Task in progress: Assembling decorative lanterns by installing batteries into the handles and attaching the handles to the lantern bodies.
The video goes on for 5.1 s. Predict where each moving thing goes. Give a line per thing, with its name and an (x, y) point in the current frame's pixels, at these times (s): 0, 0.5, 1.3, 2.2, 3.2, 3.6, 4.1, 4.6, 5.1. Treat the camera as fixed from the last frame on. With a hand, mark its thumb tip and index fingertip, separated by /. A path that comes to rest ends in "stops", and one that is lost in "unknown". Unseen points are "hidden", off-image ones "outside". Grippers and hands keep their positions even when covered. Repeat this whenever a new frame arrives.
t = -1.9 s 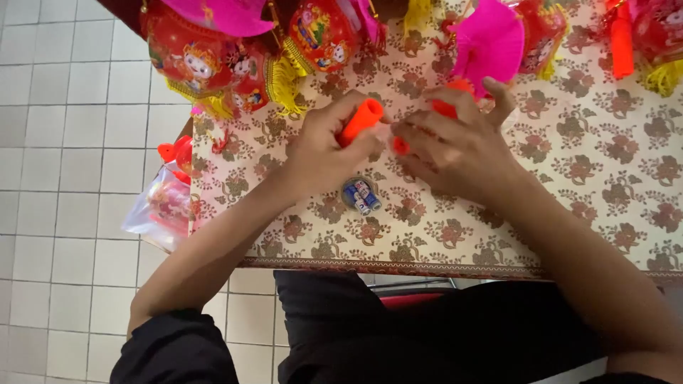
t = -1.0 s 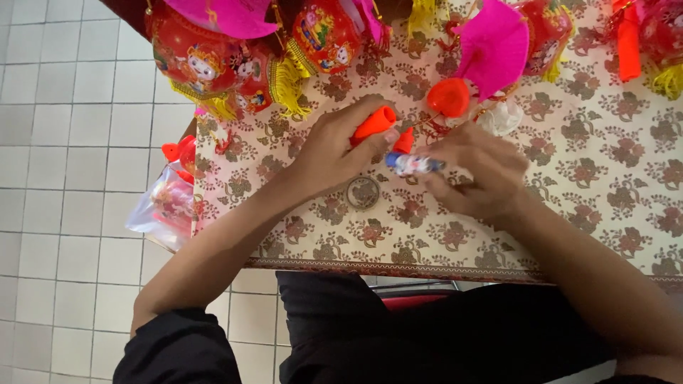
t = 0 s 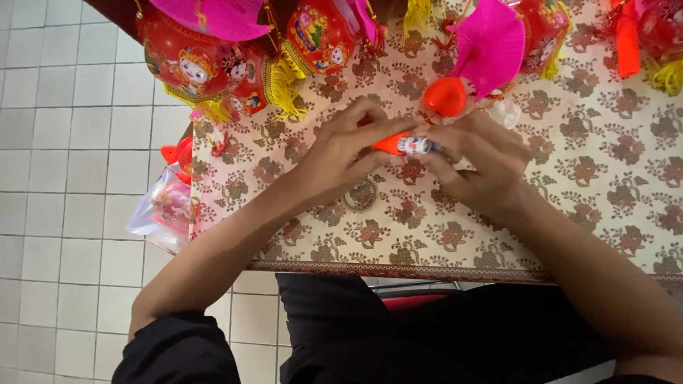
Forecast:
orange tube handle: (386, 144) (389, 149) (382, 142) (363, 148) (381, 148) (389, 148) (371, 154) (380, 147) (382, 137)
orange handle cap: hidden hidden hidden (395, 147) (401, 152) (405, 152) (405, 155) (410, 146) (414, 138)
blue and white battery: (432, 148) (448, 150) (403, 137) (378, 141) hidden hidden hidden hidden hidden
left hand: (400, 156)/(412, 121) (402, 163)/(419, 130) (400, 156)/(405, 131) (386, 148)/(365, 164) (387, 158)/(385, 152) (383, 154)/(394, 137) (391, 160)/(396, 147) (394, 158)/(393, 127) (384, 145)/(390, 120)
right hand: (427, 149)/(428, 133) (441, 161)/(466, 160) (416, 138)/(404, 134) (401, 151)/(385, 139) (416, 145)/(395, 139) (400, 155)/(391, 138) (405, 160)/(402, 151) (407, 155)/(411, 134) (410, 139)/(418, 137)

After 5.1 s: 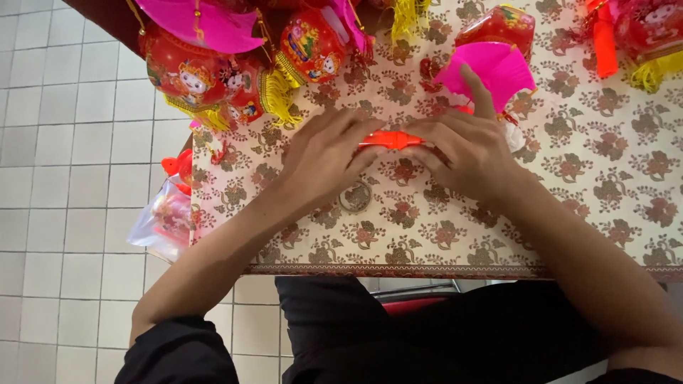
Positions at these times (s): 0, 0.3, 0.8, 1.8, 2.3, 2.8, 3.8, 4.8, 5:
orange handle cap: (403, 140) (406, 140) (412, 132) (416, 133) (418, 133) (412, 139) (404, 141) (406, 135) (408, 135)
left hand: (376, 147)/(381, 123) (390, 165)/(379, 137) (370, 146)/(383, 124) (383, 155)/(380, 119) (375, 145)/(376, 119) (390, 152)/(383, 130) (384, 148)/(373, 137) (362, 133)/(374, 119) (375, 144)/(369, 126)
right hand: (400, 140)/(407, 138) (403, 138)/(407, 136) (408, 135)/(416, 129) (414, 135)/(418, 127) (414, 133)/(419, 128) (408, 144)/(417, 136) (400, 143)/(409, 139) (407, 131)/(408, 139) (404, 138)/(417, 140)

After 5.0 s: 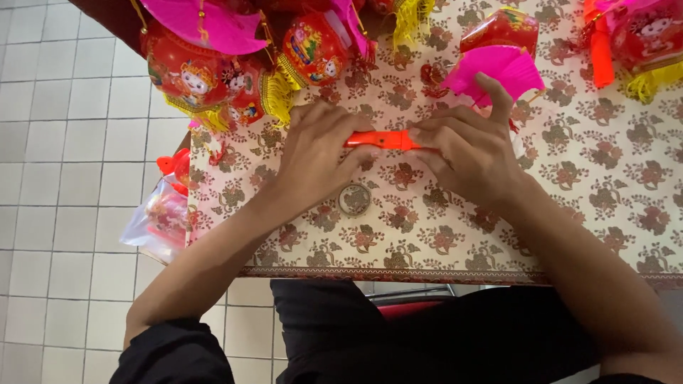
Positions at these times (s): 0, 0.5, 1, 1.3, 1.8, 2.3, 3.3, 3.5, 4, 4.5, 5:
orange tube handle: (370, 139) (374, 142) (388, 150) (375, 132) (333, 78) (332, 81) (334, 91) (346, 98) (373, 141) (378, 147) (392, 151)
orange handle cap: (409, 140) (406, 141) (412, 152) (415, 129) (343, 46) (342, 52) (345, 61) (360, 70) (403, 131) (412, 136) (410, 148)
red lantern with pink roof: (496, 58) (496, 58) (496, 58) (468, 89) (425, 116) (485, 66) (463, 72) (463, 61) (478, 55) (512, 78) (512, 78)
left hand: (376, 148)/(370, 130) (384, 158)/(374, 119) (381, 140)/(382, 136) (361, 134)/(373, 117) (335, 98)/(340, 77) (330, 102)/(349, 99) (338, 101)/(342, 120) (353, 114)/(359, 108) (384, 151)/(376, 128) (386, 162)/(386, 134) (378, 146)/(393, 136)
right hand: (405, 142)/(418, 145) (401, 153)/(417, 145) (408, 155)/(420, 149) (436, 114)/(456, 116) (428, 152)/(425, 80) (446, 95)/(532, 48) (426, 114)/(512, 46) (432, 103)/(509, 34) (467, 89)/(510, 26) (489, 68)/(469, 76) (408, 147)/(405, 137)

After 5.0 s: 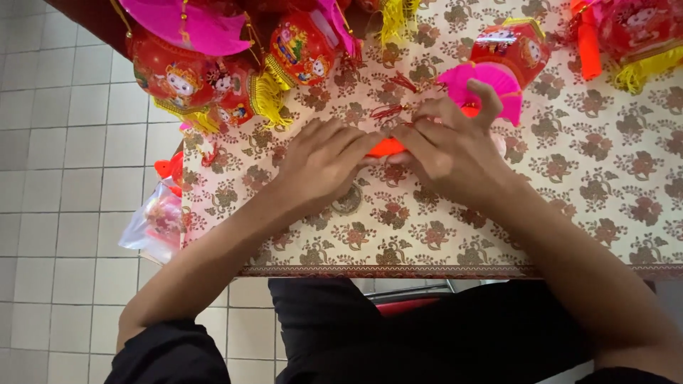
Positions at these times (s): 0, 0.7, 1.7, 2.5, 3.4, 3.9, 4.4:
orange tube handle: (381, 148) (375, 149) (382, 148) (371, 157) (363, 169) (375, 154) (347, 138)
orange handle cap: (399, 145) hidden hidden hidden (387, 166) (402, 153) (400, 170)
left hand: (368, 143)/(381, 133) (375, 159)/(372, 141) (374, 158)/(376, 140) (388, 182)/(382, 146) (384, 190)/(386, 171) (379, 165)/(382, 147) (364, 146)/(369, 124)
right hand: (397, 144)/(393, 134) (389, 158)/(398, 137) (398, 153)/(401, 135) (391, 157)/(397, 142) (395, 157)/(403, 173) (393, 157)/(398, 153) (400, 132)/(395, 129)

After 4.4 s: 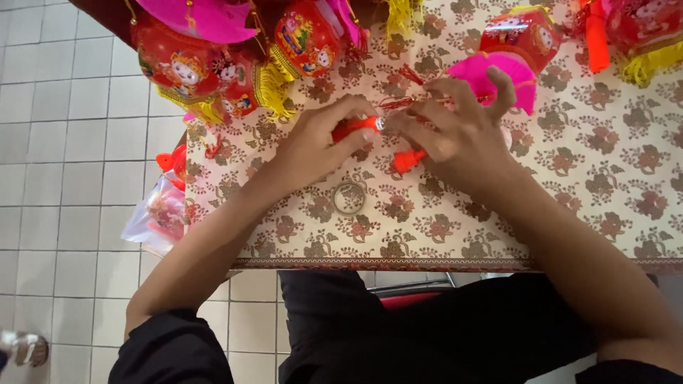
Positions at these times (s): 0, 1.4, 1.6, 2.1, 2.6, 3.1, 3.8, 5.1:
orange tube handle: (353, 129) (343, 110) (345, 99) (337, 107) (336, 106) (335, 85) (349, 111) (370, 145)
orange handle cap: (407, 161) (386, 123) (386, 123) (386, 123) (386, 123) (386, 123) (386, 123) (387, 143)
blue and white battery: hidden hidden hidden hidden hidden (378, 172) (352, 189) (352, 189)
blue and white battery: (379, 124) (414, 110) (373, 185) (355, 195) stops
left hand: (371, 137)/(375, 115) (357, 115)/(359, 103) (343, 106)/(346, 113) (351, 121)/(359, 104) (372, 125)/(376, 124) (331, 100)/(334, 71) (357, 115)/(354, 100) (367, 141)/(381, 140)
right hand: (406, 124)/(401, 120) (430, 107)/(426, 102) (376, 181)/(371, 180) (375, 172)/(369, 173) (392, 140)/(371, 134) (394, 170)/(384, 168) (375, 201)/(371, 182) (391, 146)/(389, 143)

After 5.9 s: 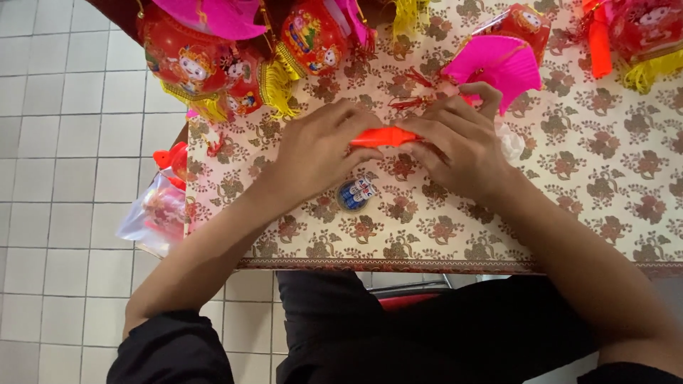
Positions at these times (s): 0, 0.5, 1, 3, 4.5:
orange tube handle: (370, 138) (370, 136) (369, 135) (332, 80) (350, 140)
orange handle cap: (401, 135) (402, 134) (404, 130) (350, 59) (357, 118)
red lantern with pink roof: (504, 54) (504, 54) (504, 54) (470, 84) (393, 109)
crumpled white tissue: (511, 144) (511, 144) (511, 144) (511, 144) (485, 83)
left hand: (380, 154)/(379, 129) (374, 152)/(375, 126) (372, 154)/(369, 130) (345, 88)/(341, 62) (386, 148)/(348, 88)
right hand: (401, 145)/(404, 127) (401, 144)/(402, 127) (403, 135)/(402, 120) (522, 46)/(509, 29) (505, 60)/(496, 61)

